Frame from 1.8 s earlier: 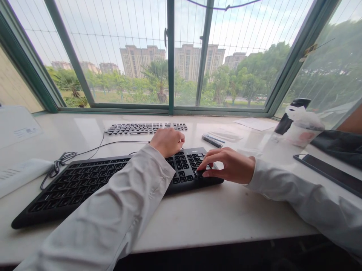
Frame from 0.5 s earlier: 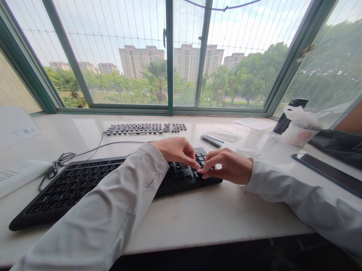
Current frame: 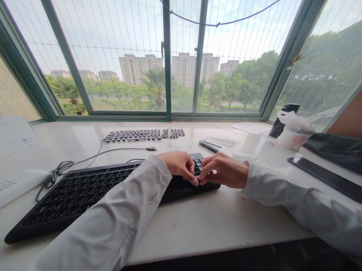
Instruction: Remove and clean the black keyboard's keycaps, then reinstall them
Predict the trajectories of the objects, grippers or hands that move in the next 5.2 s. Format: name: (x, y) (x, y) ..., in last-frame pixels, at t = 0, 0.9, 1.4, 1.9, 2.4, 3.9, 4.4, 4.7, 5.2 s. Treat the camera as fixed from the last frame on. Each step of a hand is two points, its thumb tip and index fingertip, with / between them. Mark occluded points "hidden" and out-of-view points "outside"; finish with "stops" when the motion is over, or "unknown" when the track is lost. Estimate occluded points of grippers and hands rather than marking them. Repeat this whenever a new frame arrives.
small black keycap: hidden hidden hidden hidden (185, 134) (196, 155) (194, 167) (197, 171) (199, 171)
left hand: (199, 187)/(189, 178) (196, 179)/(185, 171) (173, 148)/(167, 148) (173, 148)/(166, 146) (172, 147)/(167, 146) (188, 147)/(180, 153) (199, 165)/(192, 167) (198, 173)/(192, 174) (200, 174)/(194, 173)
right hand: (199, 182)/(199, 184) (200, 179)/(198, 179) (199, 163)/(198, 163) (187, 136)/(187, 135) (184, 135)/(184, 134) (196, 160)/(198, 155) (197, 172)/(196, 166) (199, 177)/(198, 171) (201, 175)/(199, 174)

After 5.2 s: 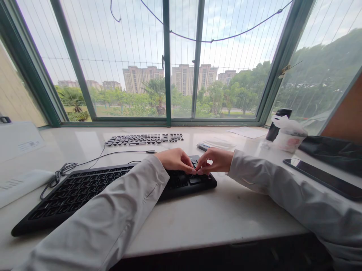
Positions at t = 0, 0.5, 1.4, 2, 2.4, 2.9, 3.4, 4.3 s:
left hand: (197, 173)/(192, 174) (197, 174)/(192, 174) (197, 174)/(194, 173) (196, 173)/(192, 172) (197, 172)/(192, 172) (197, 173)/(192, 172) (198, 175)/(192, 173) (179, 155)/(175, 154)
right hand: (199, 175)/(197, 174) (198, 175)/(196, 174) (199, 176)/(197, 173) (197, 176)/(196, 173) (197, 175)/(196, 172) (198, 175)/(196, 172) (196, 177)/(197, 174) (201, 151)/(202, 151)

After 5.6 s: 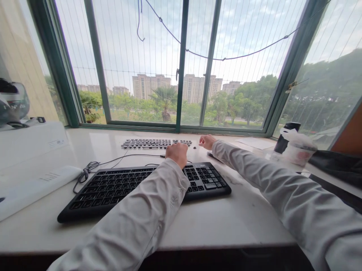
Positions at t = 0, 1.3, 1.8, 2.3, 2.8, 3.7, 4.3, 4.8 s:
small black keycap: (200, 145) (208, 156) (206, 159) (204, 170) (206, 172) (207, 174) stops
left hand: (187, 156)/(185, 154) (208, 159)/(208, 152) (210, 162)/(207, 159) (209, 169)/(206, 171) (210, 169)/(206, 173) (211, 177)/(206, 175) stops
right hand: (198, 145)/(200, 143) (209, 155)/(204, 156) (209, 159)/(206, 159) (207, 170)/(206, 170) (208, 173)/(207, 170) (209, 177)/(208, 174) (218, 180)/(216, 183) (218, 179)/(217, 182)

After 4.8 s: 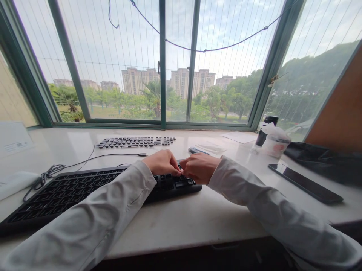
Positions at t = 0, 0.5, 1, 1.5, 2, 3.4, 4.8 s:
small black keycap: hidden hidden hidden hidden (175, 139) (180, 160) (180, 168)
left hand: (181, 175)/(179, 174) (179, 169)/(177, 169) (169, 154)/(163, 155) (161, 153)/(157, 154) (165, 153)/(161, 154) (176, 153)/(173, 159) (177, 169)/(180, 168)
right hand: (191, 176)/(190, 179) (189, 168)/(185, 172) (192, 151)/(191, 152) (177, 139)/(177, 137) (174, 139)/(175, 138) (180, 163)/(178, 158) (182, 168)/(182, 170)

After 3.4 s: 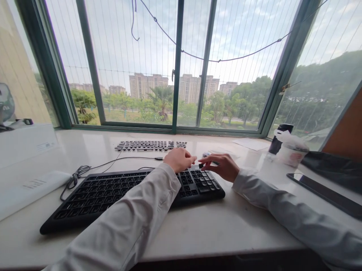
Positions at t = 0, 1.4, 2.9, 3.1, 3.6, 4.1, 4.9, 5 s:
small black keycap: (201, 166) (200, 173) (199, 178) (199, 184) (199, 184) hidden hidden hidden
left hand: (197, 158)/(192, 164) (198, 174)/(201, 174) (199, 176)/(196, 178) (197, 173)/(198, 174) (183, 160)/(179, 160) (181, 159)/(177, 159) (182, 158)/(178, 159) (183, 157)/(179, 159)
right hand: (202, 169)/(199, 163) (203, 174)/(202, 175) (204, 179)/(204, 181) (205, 171)/(204, 174) (200, 150)/(201, 153) (189, 143)/(189, 140) (188, 139)/(189, 139) (191, 141)/(191, 140)

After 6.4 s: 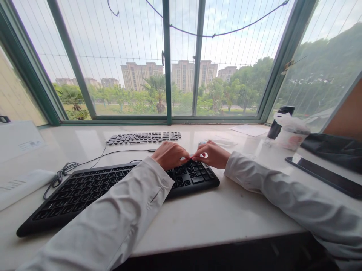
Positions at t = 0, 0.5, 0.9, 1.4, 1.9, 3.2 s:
left hand: (188, 158)/(188, 160) (187, 158)/(184, 162) (188, 162)/(187, 162) (192, 161)/(184, 164) (194, 163)/(186, 163) (171, 151)/(166, 152)
right hand: (194, 160)/(192, 161) (196, 163)/(193, 164) (197, 164)/(197, 165) (196, 165)/(197, 166) (195, 165)/(200, 168) (192, 140)/(194, 143)

